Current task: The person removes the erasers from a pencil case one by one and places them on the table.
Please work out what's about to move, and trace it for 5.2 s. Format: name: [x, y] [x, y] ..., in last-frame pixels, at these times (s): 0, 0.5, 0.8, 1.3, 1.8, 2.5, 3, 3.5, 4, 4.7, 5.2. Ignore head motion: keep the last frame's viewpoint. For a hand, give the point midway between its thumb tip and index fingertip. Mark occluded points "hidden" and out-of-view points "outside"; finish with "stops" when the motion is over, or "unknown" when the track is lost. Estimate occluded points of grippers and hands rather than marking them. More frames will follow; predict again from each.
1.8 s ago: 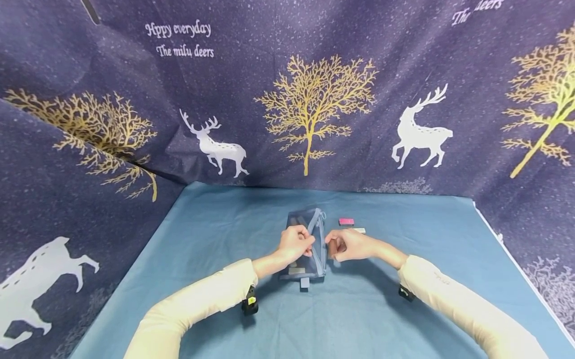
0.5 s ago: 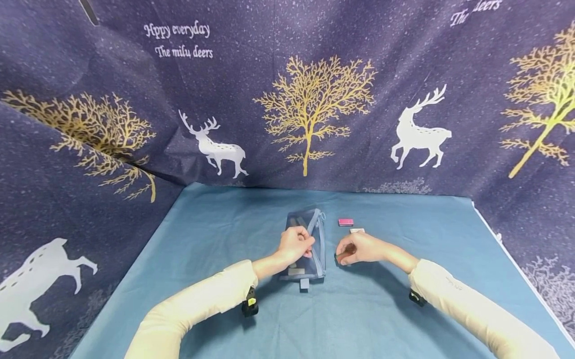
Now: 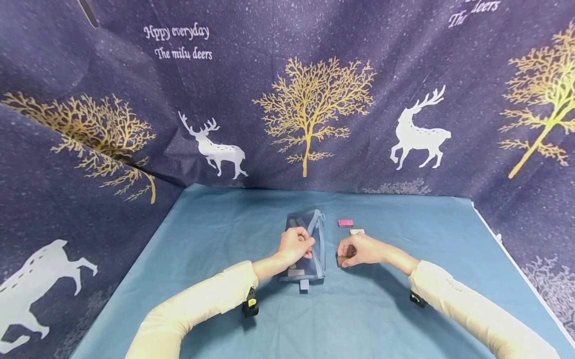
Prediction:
right hand: [341, 264] [338, 260] [336, 254] [332, 251] [328, 248] [319, 246] [315, 246] [311, 249] [309, 249] [310, 252] [305, 254]

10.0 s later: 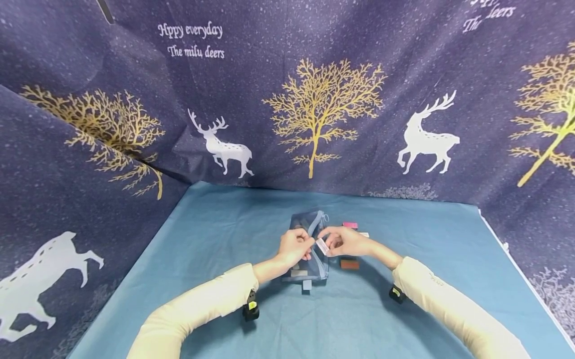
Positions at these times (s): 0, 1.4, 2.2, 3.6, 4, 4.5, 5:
pale pink eraser with printed label: [323, 245] [330, 245] [338, 238] stops
right hand: [322, 248] [330, 245] [338, 239] [337, 240] [339, 240] [340, 241] [335, 237]

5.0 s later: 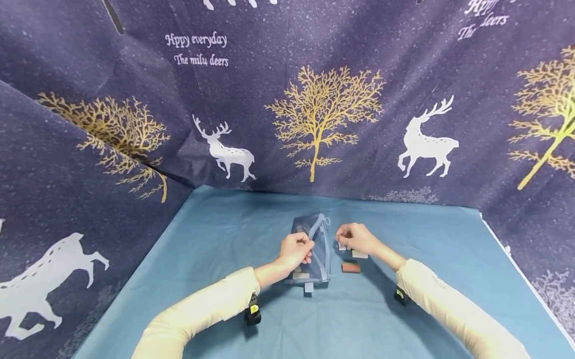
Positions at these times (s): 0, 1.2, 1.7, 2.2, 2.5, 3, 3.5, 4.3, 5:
right hand: [336, 240] [329, 245] [321, 252] [318, 258] [323, 264] [316, 270] [311, 272] [310, 269] unknown

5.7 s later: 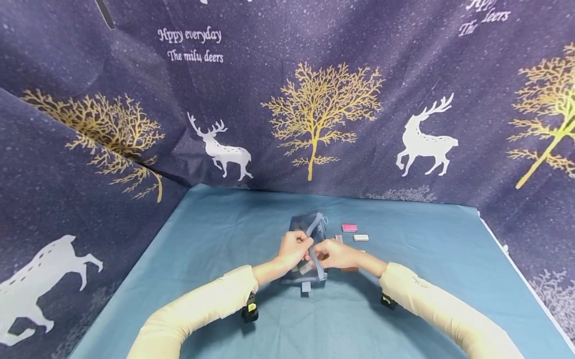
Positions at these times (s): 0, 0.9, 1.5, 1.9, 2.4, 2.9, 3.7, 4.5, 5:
white eraser: [305, 268] [312, 264] [316, 260] [319, 260] [324, 257] [330, 255] [337, 251] [347, 242] [354, 239]
right hand: [312, 266] [319, 263] [322, 259] [323, 257] [327, 254] [331, 251] [337, 245] [345, 236] [352, 231]

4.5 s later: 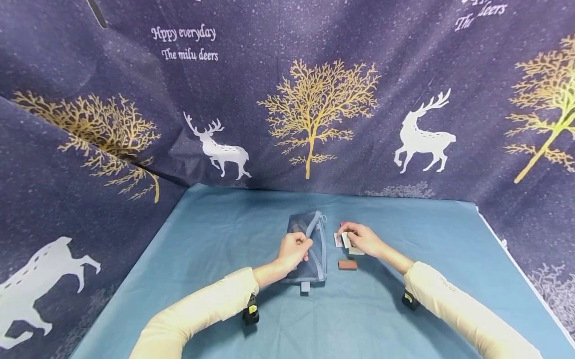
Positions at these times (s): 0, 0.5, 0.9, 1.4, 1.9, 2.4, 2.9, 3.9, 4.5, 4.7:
white eraser: [346, 240] [353, 236] [356, 232] [350, 234] [347, 238] [347, 239] [348, 240] hidden hidden hidden
right hand: [343, 234] [350, 229] [358, 224] [350, 228] [345, 231] [345, 234] [342, 230] [329, 235] [324, 237] [322, 238]

